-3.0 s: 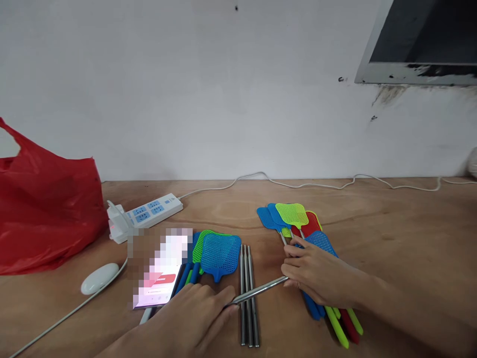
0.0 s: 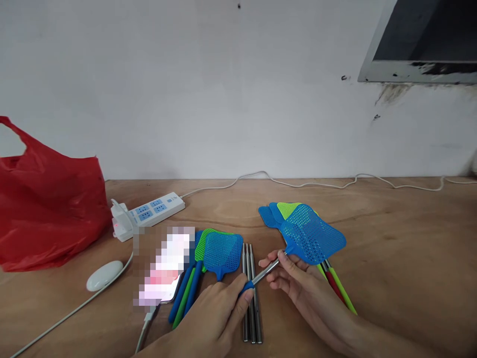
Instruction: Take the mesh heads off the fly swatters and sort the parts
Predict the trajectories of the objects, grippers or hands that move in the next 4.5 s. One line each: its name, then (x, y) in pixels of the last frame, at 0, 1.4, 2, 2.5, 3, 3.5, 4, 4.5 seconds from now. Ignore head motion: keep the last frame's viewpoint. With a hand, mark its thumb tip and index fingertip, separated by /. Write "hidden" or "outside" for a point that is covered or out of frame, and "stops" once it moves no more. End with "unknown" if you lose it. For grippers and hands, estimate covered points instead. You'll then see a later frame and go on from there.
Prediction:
blue mesh swatter head: (313, 235) (255, 230) (241, 256) (224, 242) (237, 264) (239, 270) (255, 250) (242, 253)
metal swatter rod: (266, 271) (321, 295) (331, 313) (330, 305) (310, 291) (317, 293) (317, 290) (318, 297)
blue swatter handle grip: (245, 288) (203, 311) (207, 299) (207, 299) (207, 299) (207, 299) (207, 299) hidden
left hand: (254, 292)/(253, 307) (219, 261)/(221, 247) (214, 247)/(231, 243) (215, 232)/(213, 246) (230, 247)/(228, 257) (233, 251)/(225, 275) (230, 264)/(227, 276) (232, 278)/(242, 255)
right hand: (279, 253)/(271, 262) (278, 251)/(288, 272) (277, 273)/(297, 296) (274, 269)/(295, 296) (278, 236)/(279, 260) (264, 260)/(268, 273) (270, 249)/(277, 255) (265, 263)/(255, 265)

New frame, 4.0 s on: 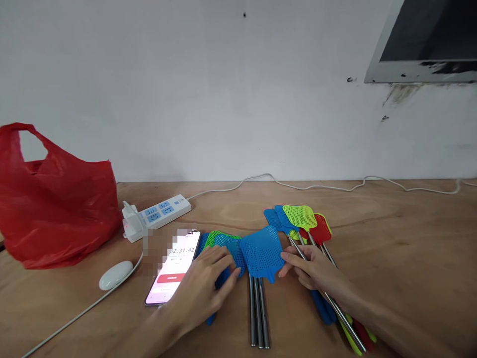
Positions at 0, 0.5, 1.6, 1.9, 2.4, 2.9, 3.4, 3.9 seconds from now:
blue mesh swatter head: (262, 253) (249, 255) (232, 252) (231, 249) (229, 243) stops
metal swatter rod: (326, 294) (328, 302) (328, 302) (328, 303) (323, 296) (303, 288) (289, 286) (265, 288)
left hand: (237, 266)/(234, 278) (239, 280)/(249, 258) (237, 284)/(238, 278) (240, 288)/(240, 285) (238, 281)/(239, 273) (242, 288)/(249, 283) (246, 298)/(252, 298) (247, 299)/(251, 301)
right hand: (277, 252)/(284, 258) (273, 266)/(262, 267) (275, 265)/(269, 271) (275, 266)/(269, 272) (286, 245)/(280, 274) (292, 237)/(289, 258) (280, 257)/(282, 230) (294, 252)/(288, 245)

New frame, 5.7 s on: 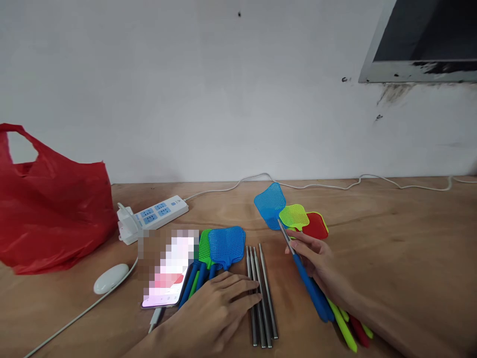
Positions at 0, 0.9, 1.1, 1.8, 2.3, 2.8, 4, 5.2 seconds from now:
blue mesh swatter head: (271, 205) (314, 219) (312, 223) (310, 226) (299, 235) (299, 241) (330, 251) (344, 259)
metal swatter rod: (286, 237) (279, 260) (276, 260) (277, 263) (264, 275) (261, 269) (264, 281) (262, 283)
blue swatter handle grip: (310, 287) (247, 297) (249, 290) (250, 296) (240, 302) (228, 291) hidden hidden
left hand: (242, 312)/(266, 302) (252, 288)/(255, 305) (256, 296)/(254, 300) (258, 309)/(254, 307) (254, 301)/(249, 308) (249, 286)/(248, 299) (248, 289)/(241, 295) (232, 295)/(225, 306)
right hand: (288, 240)/(284, 233) (290, 248)/(280, 249) (289, 250)/(276, 246) (288, 250)/(281, 246) (290, 253)/(277, 242) (308, 230)/(302, 205) (277, 279)/(289, 292) (282, 279)/(290, 288)

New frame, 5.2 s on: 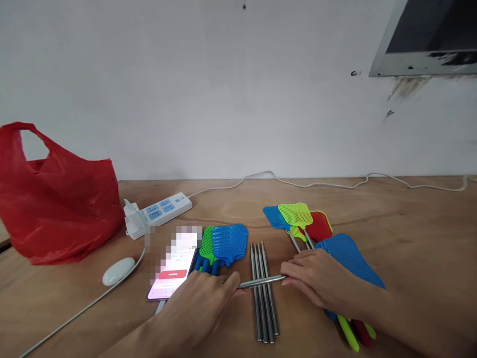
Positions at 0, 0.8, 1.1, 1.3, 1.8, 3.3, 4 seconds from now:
blue mesh swatter head: (347, 261) (352, 279) (339, 277) (320, 281) (323, 273) (306, 214) (313, 209)
metal swatter rod: (263, 281) (262, 290) (261, 291) (255, 286) (249, 283) (268, 272) (295, 286)
blue swatter handle grip: hidden hidden hidden (218, 292) hidden (257, 293) (243, 291)
left hand: (234, 292)/(226, 302) (222, 299)/(210, 312) (233, 299)/(222, 310) (225, 295)/(212, 308) (219, 292)/(207, 305) (276, 291)/(265, 310) (253, 288)/(239, 313)
right hand: (284, 278)/(291, 287) (316, 285)/(319, 293) (294, 284)/(300, 293) (291, 282)/(294, 266) (300, 250)/(303, 254) (277, 217)/(287, 242) (294, 216)/(311, 233)

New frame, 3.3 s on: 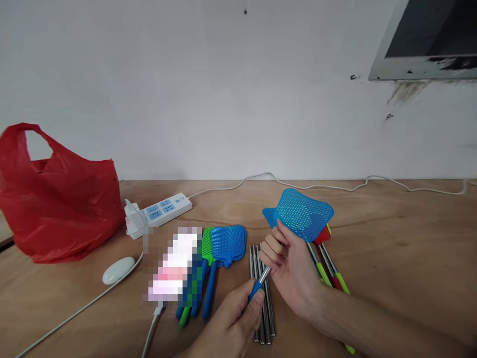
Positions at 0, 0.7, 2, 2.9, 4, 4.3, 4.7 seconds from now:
blue mesh swatter head: (304, 215) (311, 210) (272, 222) (245, 253) (248, 267) (254, 243) (239, 245)
metal swatter rod: (266, 272) (292, 286) (299, 306) (308, 322) (311, 303) (309, 299) (307, 303)
blue swatter handle grip: (254, 292) (239, 290) (213, 307) (212, 301) stops
left hand: (273, 291)/(262, 309) (250, 288)/(236, 313) (229, 265)/(228, 266) (223, 254)/(221, 238) (227, 259)/(228, 259) (225, 254)/(224, 233) (228, 255)/(237, 249)
right hand: (275, 217)/(285, 243) (293, 217)/(309, 234) (282, 253)/(274, 262) (267, 276)/(285, 299) (278, 259)/(270, 262) (281, 251)/(270, 250) (281, 258)/(265, 254)

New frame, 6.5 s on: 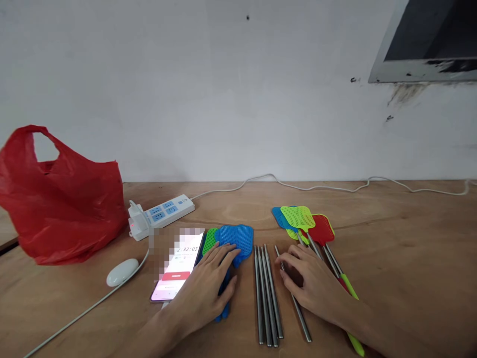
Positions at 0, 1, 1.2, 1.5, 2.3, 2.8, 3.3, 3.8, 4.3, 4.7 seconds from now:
blue fly swatter: hidden (295, 260) (298, 254) (299, 251) (275, 264) (264, 255) (271, 264) (267, 283) (269, 280) (266, 274)
left hand: (234, 277)/(247, 252) (238, 269)/(244, 250) (239, 271)/(247, 259) (242, 279)/(248, 286) (248, 285)/(244, 308) (244, 280)/(238, 286) (240, 285)/(239, 282) (251, 293)/(240, 303) (242, 294)/(228, 307) (221, 295)/(210, 306)
right hand: (286, 269)/(278, 269) (294, 256)/(286, 245) (292, 247)/(290, 236) (295, 238)/(291, 230) (291, 245)/(285, 245) (280, 265)/(275, 276) (286, 262)/(285, 262) (276, 282)/(282, 288) (294, 276)/(301, 289) (312, 248)/(308, 227)

